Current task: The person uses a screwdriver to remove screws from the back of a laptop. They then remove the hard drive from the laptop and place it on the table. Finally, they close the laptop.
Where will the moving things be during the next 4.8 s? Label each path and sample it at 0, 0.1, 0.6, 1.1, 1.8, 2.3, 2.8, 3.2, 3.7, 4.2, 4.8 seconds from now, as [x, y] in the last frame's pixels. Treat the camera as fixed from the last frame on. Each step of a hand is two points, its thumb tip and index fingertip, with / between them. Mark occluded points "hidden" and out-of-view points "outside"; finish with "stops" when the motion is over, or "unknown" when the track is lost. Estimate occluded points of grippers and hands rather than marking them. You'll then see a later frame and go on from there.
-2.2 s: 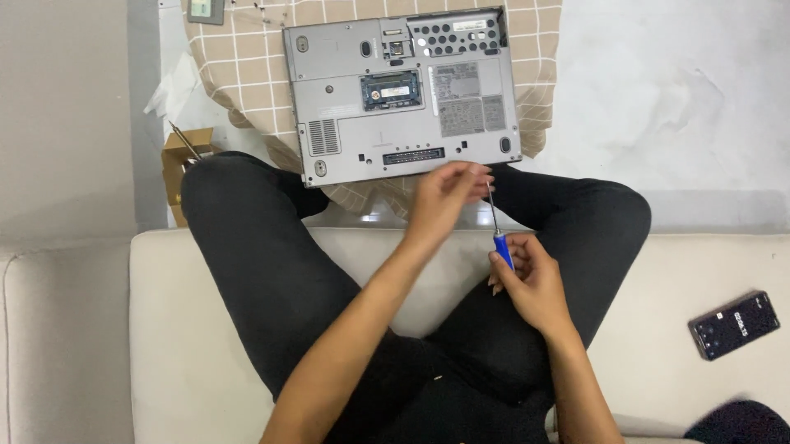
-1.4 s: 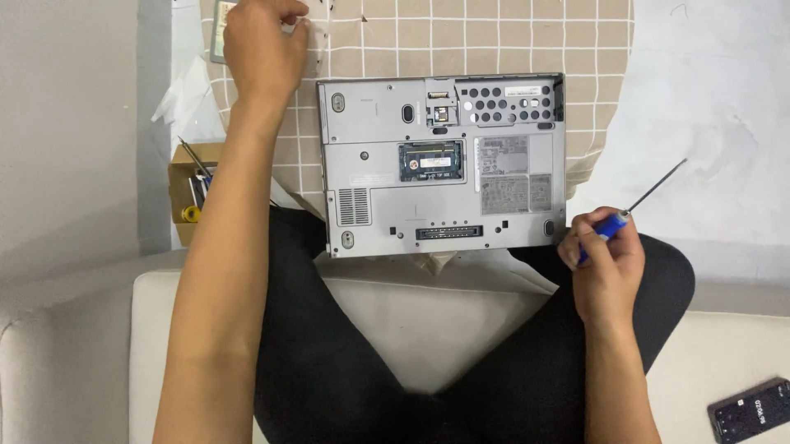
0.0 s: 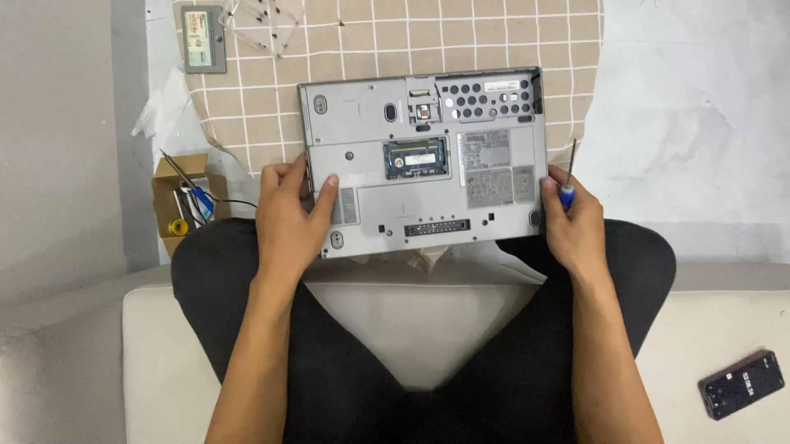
silver laptop: [425, 162] [421, 159] [425, 168] [434, 167] [462, 154] [458, 152] [458, 183] [445, 193] stops
blue-handled screwdriver: [567, 189] [565, 189] [572, 197] [578, 204] [598, 204] [599, 203] [585, 222] [569, 218] [563, 221] stops
left hand: [332, 178]/[306, 159] [332, 178]/[305, 157] [326, 195]/[306, 167] [333, 202]/[307, 165] [325, 198]/[306, 154] [321, 190]/[311, 150] [341, 215]/[330, 180] [358, 221]/[341, 190] [353, 215]/[330, 192] [332, 154]/[330, 153] [334, 161]/[323, 154]
right hand: [546, 178]/[544, 166] [544, 179]/[540, 167] [549, 187]/[538, 178] [558, 208]/[560, 193] [580, 211]/[589, 181] [583, 207]/[579, 181] [571, 226]/[570, 203] [552, 219]/[558, 202] [551, 225]/[558, 208] stops

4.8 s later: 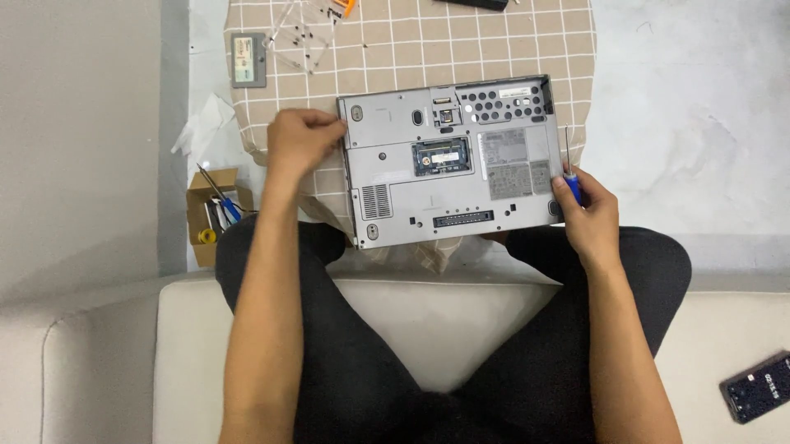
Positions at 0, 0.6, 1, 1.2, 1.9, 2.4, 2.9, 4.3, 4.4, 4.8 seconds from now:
silver laptop: [449, 160] [452, 158] [451, 159] [449, 158] [457, 139] stops
blue-handled screwdriver: [570, 176] [572, 175] [571, 174] [571, 173] [514, 28] [509, 33] [511, 39] [500, 42] [501, 41] [499, 53]
hard drive with green circuit board: hidden [337, 118] [320, 126] [283, 128] [406, 55] [415, 44] [415, 49] [409, 44] [409, 43] [411, 50]
gray hard drive bezel strip: [341, 123] [311, 127] [289, 130] [246, 136] outside outside outside [413, 5] [414, 2] [417, 11]
left hand: [345, 123]/[334, 119] [340, 120]/[323, 119] [294, 126]/[292, 131] [251, 136]/[251, 131] [410, 0]/outside [429, 4]/outside [429, 7]/outside [431, 11]/[420, 3] [430, 8]/outside [435, 17]/[424, 9]
right hand: [558, 177]/[565, 163] [559, 178]/[564, 162] [560, 177]/[564, 160] [556, 177]/[563, 166] [506, 40]/[518, 9] [519, 35]/[529, 30] [521, 40]/[531, 36] [501, 55]/[508, 40] [499, 59]/[508, 31] [494, 64]/[499, 52]

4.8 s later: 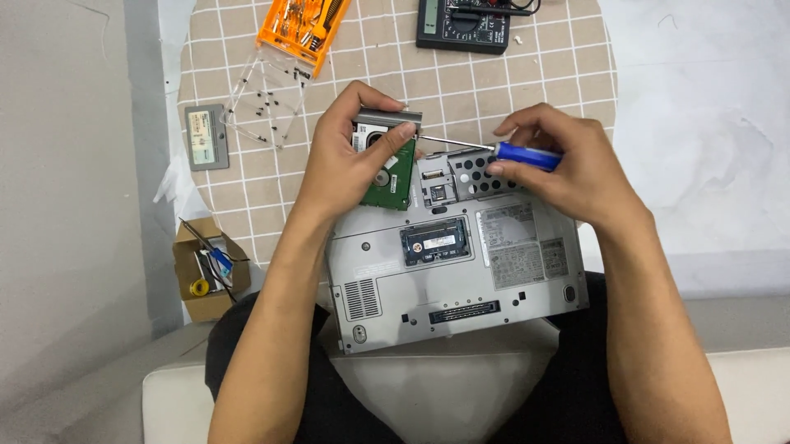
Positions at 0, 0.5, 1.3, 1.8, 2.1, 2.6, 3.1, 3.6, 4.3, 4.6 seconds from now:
blue-handled screwdriver: [499, 150] [477, 167] [491, 168] [502, 167] [502, 166] [499, 168] [504, 167] [510, 158] [517, 155] [517, 154]
hard drive with green circuit board: [385, 164] [384, 172] [413, 181] [424, 181] [423, 181] [421, 181] [412, 178] [422, 178] stops
gray hard drive bezel strip: [389, 117] [393, 129] [425, 143] [434, 139] [434, 139] [430, 141] [420, 134] [428, 131] stops
left hand: [413, 126]/[398, 113] [411, 142]/[403, 121] [439, 151]/[437, 130] [448, 149]/[444, 128] [449, 149]/[444, 128] [446, 150]/[442, 128] [434, 140]/[429, 122] [441, 134]/[437, 118] [443, 130]/[428, 118] [444, 129]/[427, 116]
right hand: [493, 166]/[499, 146] [461, 162]/[449, 170] [458, 169]/[453, 164] [471, 166]/[463, 158] [472, 167]/[465, 161] [464, 166]/[463, 158] [466, 161]/[459, 152] [464, 153]/[460, 145] [468, 150]/[464, 142] [467, 147]/[467, 136]

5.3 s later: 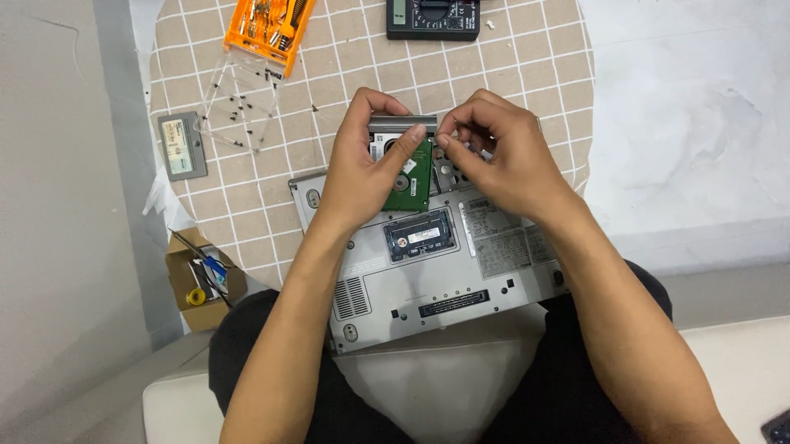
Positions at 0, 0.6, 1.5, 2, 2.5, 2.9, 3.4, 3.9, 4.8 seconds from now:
blue-handled screwdriver: [505, 134] [521, 126] [370, 81] [301, 60] [399, 103] [505, 150] [539, 135] [525, 141] [498, 186]
hard drive with green circuit board: [402, 170] [391, 181] [232, 144] [84, 150] [149, 140] [342, 147] [442, 142] [381, 142] [414, 112]
gray hard drive bezel strip: [404, 123] [412, 134] [216, 72] [19, 90] [104, 74] [351, 91] [506, 27] [503, 28] hidden
left hand: [416, 123]/[398, 111] [422, 136]/[419, 137] [205, 83]/[204, 90] outside/[29, 108] [93, 91]/[100, 90] [358, 94]/[352, 96] [456, 126]/[452, 115] [398, 86]/[448, 114] [378, 73]/[391, 69]
right hand: [443, 141]/[441, 133] [439, 143]/[436, 136] [399, 143]/[397, 138] [240, 96]/[239, 104] [279, 46]/[253, 30] [478, 80]/[464, 67] [524, 51]/[514, 61] [529, 36]/[499, 62] [448, 113]/[441, 107]

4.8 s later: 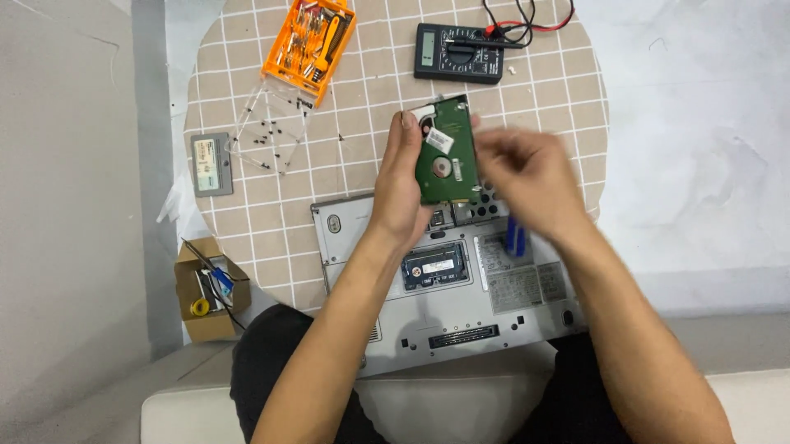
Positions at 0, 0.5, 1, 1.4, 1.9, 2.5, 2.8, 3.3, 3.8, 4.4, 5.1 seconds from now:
blue-handled screwdriver: [516, 224] [537, 198] [596, 165] [671, 226] [622, 308] [607, 349] [592, 348] [586, 347] [585, 339] [582, 345] [582, 345]
hard drive with green circuit board: [443, 152] [401, 15] [414, 20] [429, 25] hidden hidden hidden hidden hidden hidden hidden
left hand: [412, 114]/[420, 107] outside unknown
right hand: [472, 152]/[465, 146] [511, 125]/[495, 122] [637, 90]/[607, 71] [640, 156]/[625, 149] [576, 252]/[575, 240] [557, 287]/[573, 257] [553, 283]/[566, 259] [550, 281]/[563, 260] stops

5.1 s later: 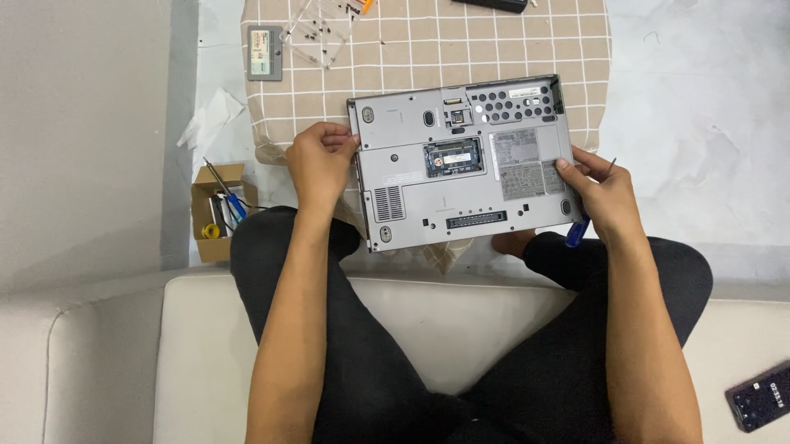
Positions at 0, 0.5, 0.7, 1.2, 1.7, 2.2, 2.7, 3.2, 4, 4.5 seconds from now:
silver laptop: [464, 162] [465, 162] [465, 162] [466, 162] [467, 163] [465, 162] [465, 163] [468, 164] [466, 153] [649, 142]
blue-handled screwdriver: [579, 224] [580, 225] [579, 225] [581, 226] [583, 226] [581, 225] [582, 226] [628, 197] [469, 46] hidden
left hand: [356, 140]/[347, 131] [358, 139]/[346, 131] [357, 138]/[346, 130] [355, 136]/[350, 130] [356, 139]/[351, 133] [357, 136]/[346, 131] [353, 137]/[349, 135] [397, 228]/[391, 228] [404, 213]/[389, 188] [496, 254]/[468, 126]
right hand: [554, 163]/[565, 151] [554, 162]/[566, 150] [555, 163]/[567, 151] [556, 163]/[568, 151] [554, 163]/[567, 150] [551, 161]/[563, 150] [554, 163]/[567, 151] [634, 123]/[639, 131] [489, 80]/[494, 48] [684, 151]/outside

